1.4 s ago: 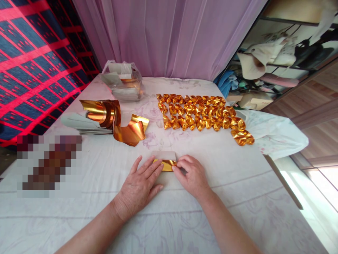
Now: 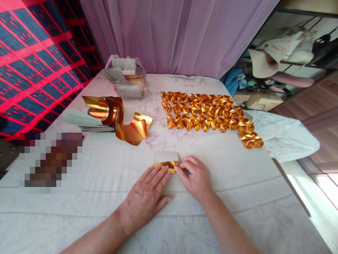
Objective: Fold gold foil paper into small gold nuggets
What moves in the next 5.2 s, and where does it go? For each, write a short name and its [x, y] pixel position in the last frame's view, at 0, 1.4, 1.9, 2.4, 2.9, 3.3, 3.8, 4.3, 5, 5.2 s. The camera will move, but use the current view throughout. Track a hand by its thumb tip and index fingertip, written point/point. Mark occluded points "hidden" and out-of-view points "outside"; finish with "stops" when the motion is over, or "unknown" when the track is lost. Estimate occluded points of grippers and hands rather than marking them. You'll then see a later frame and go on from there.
right hand: [178, 165]/[180, 171] [178, 165]/[179, 171] [178, 166]/[179, 171] [178, 166]/[179, 170] [179, 166]/[180, 168] [179, 167]/[177, 165] [179, 166]/[177, 164] [180, 166]/[176, 167] stops

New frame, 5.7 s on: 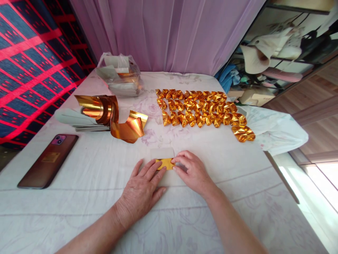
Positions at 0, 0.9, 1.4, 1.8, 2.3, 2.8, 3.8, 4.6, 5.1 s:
left hand: [166, 186]/[166, 169] [160, 186]/[162, 174] [150, 182]/[156, 172] [147, 179]/[153, 172] [150, 179]/[151, 176] [148, 179]/[151, 176] [152, 181]/[156, 170] [149, 179]/[155, 167] [148, 178]/[153, 167]

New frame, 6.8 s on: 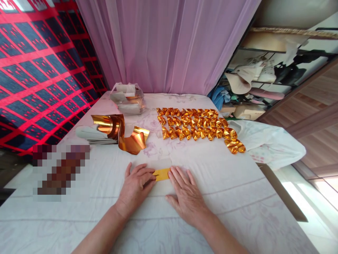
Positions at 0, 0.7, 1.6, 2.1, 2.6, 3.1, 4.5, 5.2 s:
right hand: [168, 194]/[167, 172] [167, 182]/[162, 176] [160, 181]/[160, 177] [164, 178]/[163, 182] [166, 177]/[166, 181] stops

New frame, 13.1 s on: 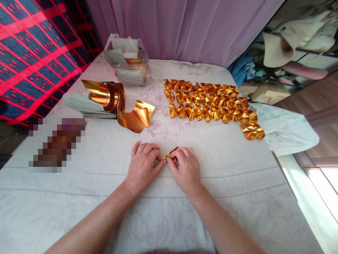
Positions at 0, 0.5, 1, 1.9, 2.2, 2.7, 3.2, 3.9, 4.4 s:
right hand: [170, 156]/[170, 158] [170, 157]/[170, 159] [170, 157]/[170, 159] [168, 158]/[170, 159] [168, 158]/[170, 159] [172, 160]/[170, 160] [176, 160]/[172, 163] [169, 159]/[171, 162] [176, 161]/[172, 163]

